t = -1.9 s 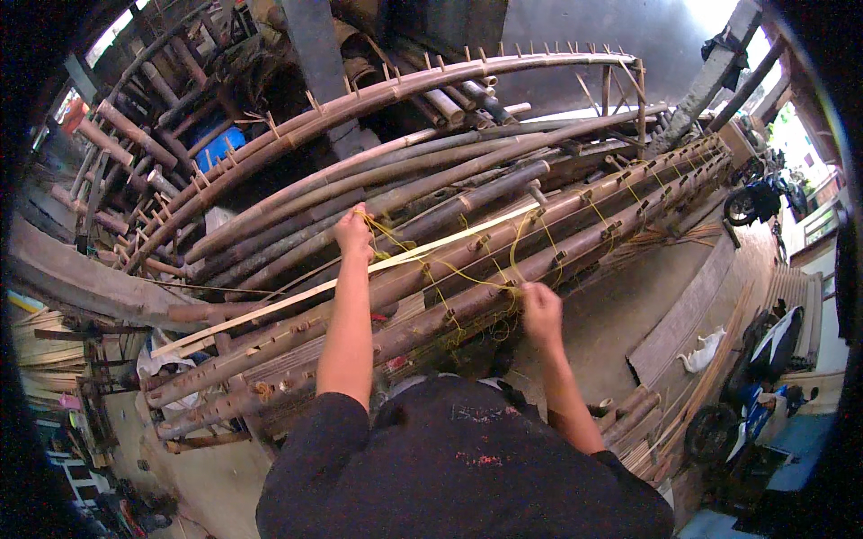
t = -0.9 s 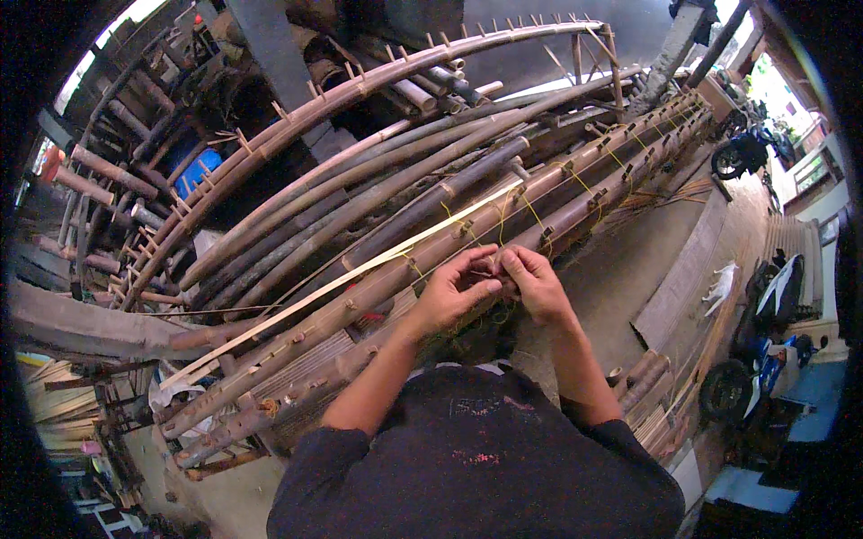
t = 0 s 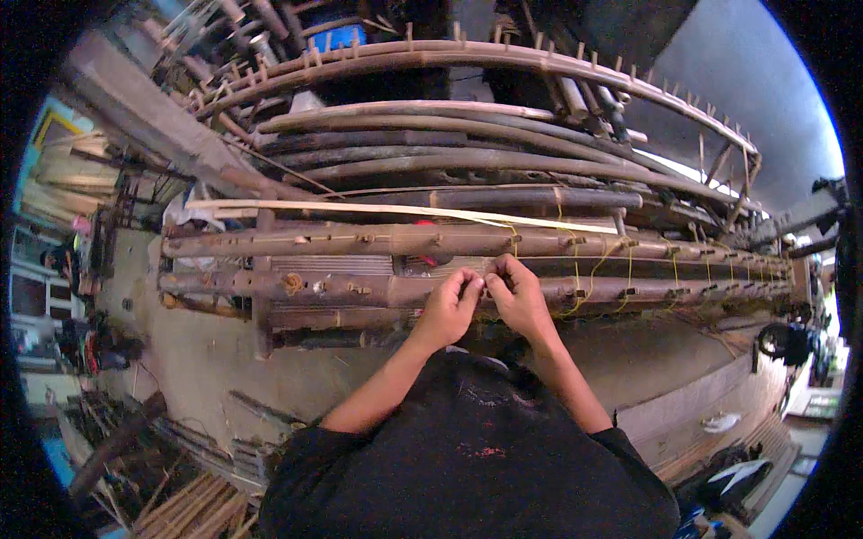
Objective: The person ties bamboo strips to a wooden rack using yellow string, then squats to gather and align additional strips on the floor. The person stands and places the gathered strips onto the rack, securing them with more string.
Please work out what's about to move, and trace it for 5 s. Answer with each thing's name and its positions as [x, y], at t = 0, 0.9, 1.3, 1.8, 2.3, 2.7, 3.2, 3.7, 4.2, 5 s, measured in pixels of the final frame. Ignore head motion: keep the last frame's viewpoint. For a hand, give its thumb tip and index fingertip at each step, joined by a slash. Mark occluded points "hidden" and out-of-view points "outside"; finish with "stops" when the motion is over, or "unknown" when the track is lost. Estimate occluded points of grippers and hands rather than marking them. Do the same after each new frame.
yellow string: [583, 210] [583, 210] [583, 210] [573, 227] [564, 201] [573, 224] [540, 235] [510, 237] [476, 231] hidden
thin guide string: [484, 279] [341, 296] hidden hidden hidden hidden hidden hidden hidden [438, 250]
left hand: [477, 282]/[478, 285] [296, 271]/[287, 263] [295, 269]/[278, 265] [281, 262]/[268, 261] [384, 229]/[383, 220] [558, 232]/[557, 214] [524, 244]/[518, 256] [462, 245]/[464, 256] [350, 258]/[352, 267] [433, 257]/[439, 259]
right hand: [492, 276]/[492, 274] [397, 315]/[392, 315] [575, 222]/[578, 220] [579, 229]/[589, 231] [552, 211]/[554, 220] [566, 234]/[556, 233] [545, 213]/[552, 236] [554, 212]/[561, 229] [576, 197]/[580, 209] [447, 257]/[446, 235]

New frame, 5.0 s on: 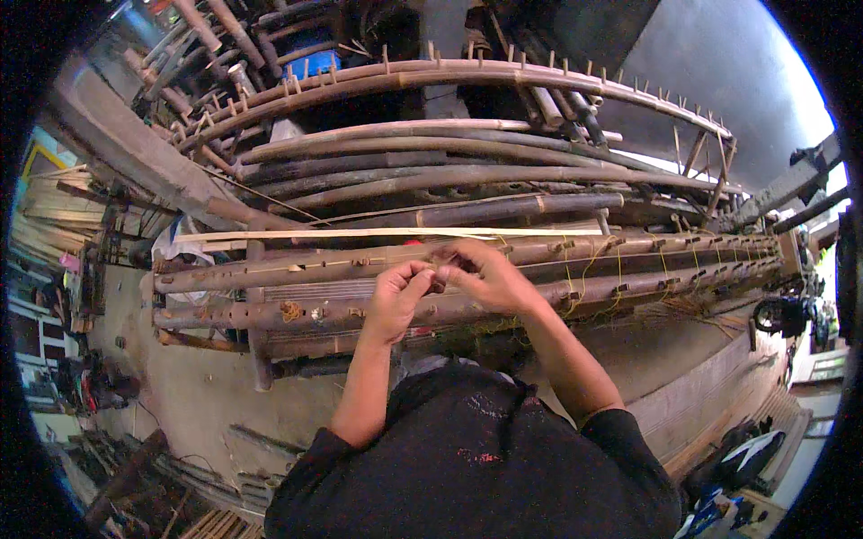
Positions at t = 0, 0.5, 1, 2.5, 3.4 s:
thin guide string: [434, 267] [459, 272] [446, 267] [369, 294] hidden
left hand: [430, 274]/[435, 276] [448, 274]/[446, 278] [440, 273]/[441, 271] [286, 306]/[273, 304] [534, 266]/[531, 252]
right hand: [444, 272]/[440, 252] [473, 269]/[474, 271] [453, 259]/[453, 267] [481, 267]/[484, 262] [636, 189]/[655, 186]

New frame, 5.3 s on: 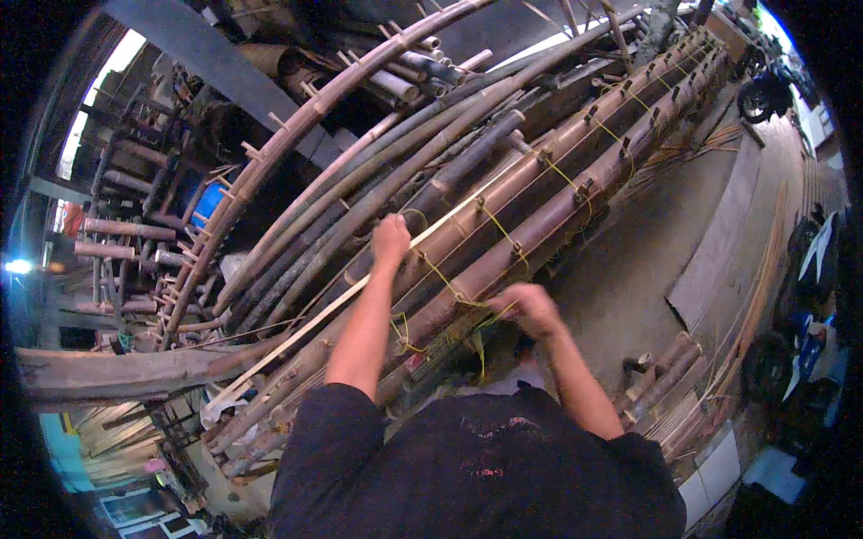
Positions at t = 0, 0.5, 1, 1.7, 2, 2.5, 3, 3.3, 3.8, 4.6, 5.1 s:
yellow tie string: [402, 330] [402, 330] [355, 274] [388, 320] [415, 342] [585, 308] hidden hidden hidden hidden hidden
left hand: [397, 217]/[398, 221] [339, 292]/[336, 290] [397, 311]/[399, 306] [359, 252]/[356, 256] [339, 231]/[338, 236] [487, 79]/[477, 85] [685, 226]/[685, 219] [666, 263]/[656, 258] [673, 247]/[663, 238] [683, 279]/[695, 283] [684, 274]/[688, 265]
right hand: [521, 294]/[520, 309] [462, 347]/[448, 360] [353, 284]/[373, 274] [433, 339]/[432, 349] [669, 323]/[657, 333] [724, 356]/[711, 360] [709, 303]/[700, 309] [706, 298]/[694, 302] [696, 303]/[690, 310] [681, 315]/[670, 336] [658, 297]/[658, 309]

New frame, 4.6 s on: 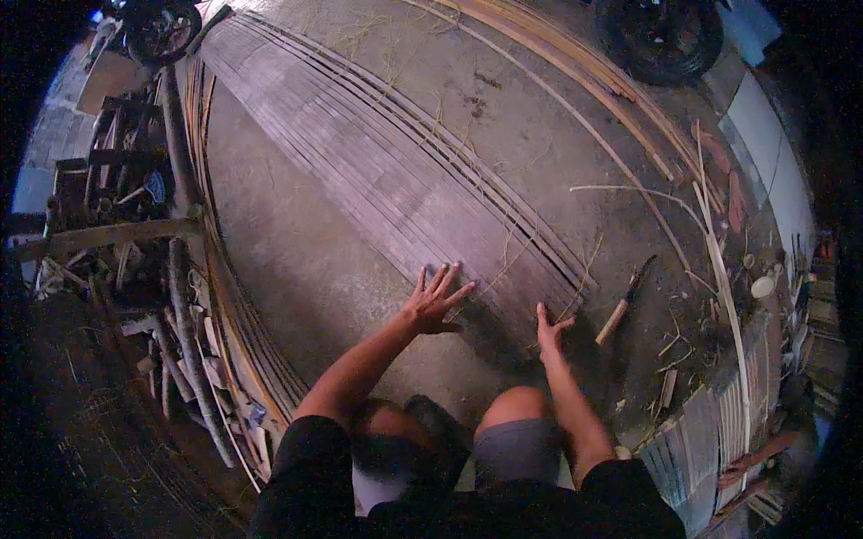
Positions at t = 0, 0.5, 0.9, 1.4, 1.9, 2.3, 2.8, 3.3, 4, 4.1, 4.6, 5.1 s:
grey bamboo strip: [492, 175] [492, 175] [492, 175] [489, 200] [472, 187] [482, 126] [565, 104] [531, 100] [573, 108] stops
grey bamboo strip: hidden hidden hidden hidden [409, 137] [409, 137] [409, 137] [409, 137] [441, 130] [491, 117] [544, 89] [512, 95]
left hand: [460, 326]/[471, 282] [447, 304]/[426, 278] [472, 311]/[455, 282] [488, 339]/[484, 298] [463, 300]/[441, 262] [478, 293]/[460, 251] unknown
right hand: [538, 304]/[572, 318] [491, 351]/[513, 330] [505, 327]/[513, 319] [523, 311]/[527, 310] [539, 282]/[548, 268] [570, 253]/[572, 240] [637, 218]/[637, 212] [597, 225]/[598, 220] [524, 242]/[530, 233] [543, 227]/[546, 220] [605, 195]/[608, 185] [585, 214]/[588, 208]

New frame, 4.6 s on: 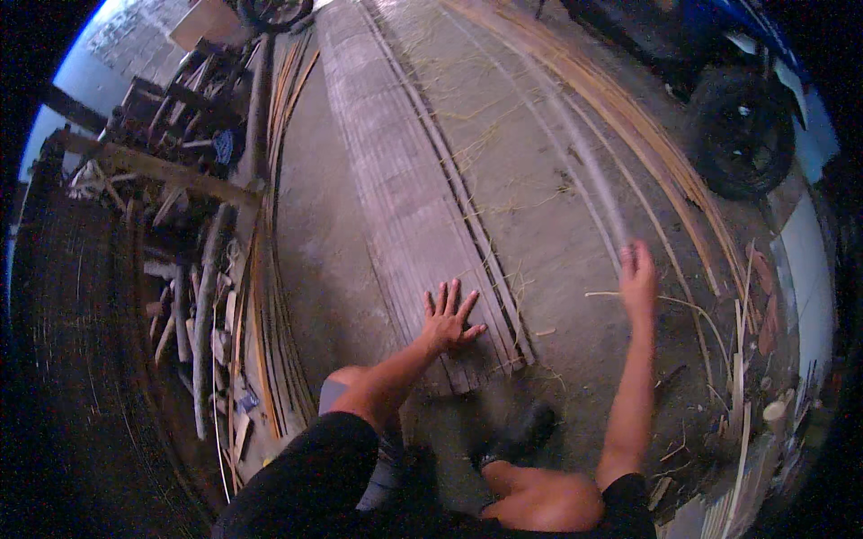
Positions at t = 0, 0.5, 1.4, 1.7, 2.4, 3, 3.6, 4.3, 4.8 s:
grey bamboo strip: [573, 135] [548, 142] [570, 145] stops
grey bamboo strip: [456, 182] [456, 182] [486, 142] [537, 115] [529, 137] [539, 146] [547, 156] stops
grey bamboo strip: hidden hidden hidden [459, 166] [459, 166] [459, 166] [539, 133] [534, 142] [525, 156]
right hand: [626, 252]/[631, 244] [607, 277]/[612, 273] [555, 285]/[560, 284] [608, 256]/[613, 245] [592, 278]/[595, 273] [597, 277]/[604, 269] [585, 266]/[593, 268] [585, 283]/[597, 281] [584, 283]/[593, 282]

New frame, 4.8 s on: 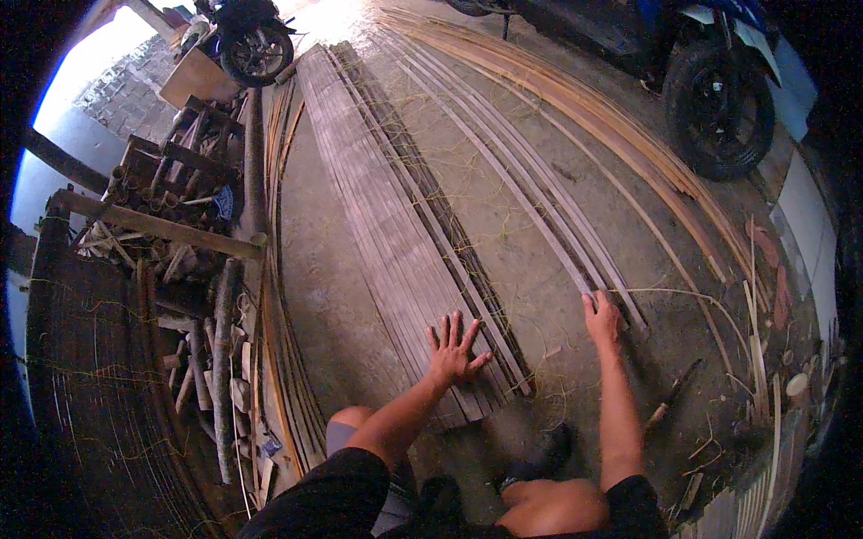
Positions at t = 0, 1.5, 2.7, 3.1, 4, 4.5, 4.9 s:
grey bamboo strip: [431, 218] [499, 186] [507, 200] stops
grey bamboo strip: hidden hidden [483, 185] [500, 174] [499, 208] stops
grey bamboo strip: hidden hidden hidden hidden [406, 221] [477, 186] [547, 135]
right hand: [585, 297]/[594, 295] [576, 303]/[583, 298] [559, 308]/[566, 311] [575, 312]/[582, 311] [508, 357]/[513, 346] [553, 315]/[556, 317] [594, 310]/[594, 311]

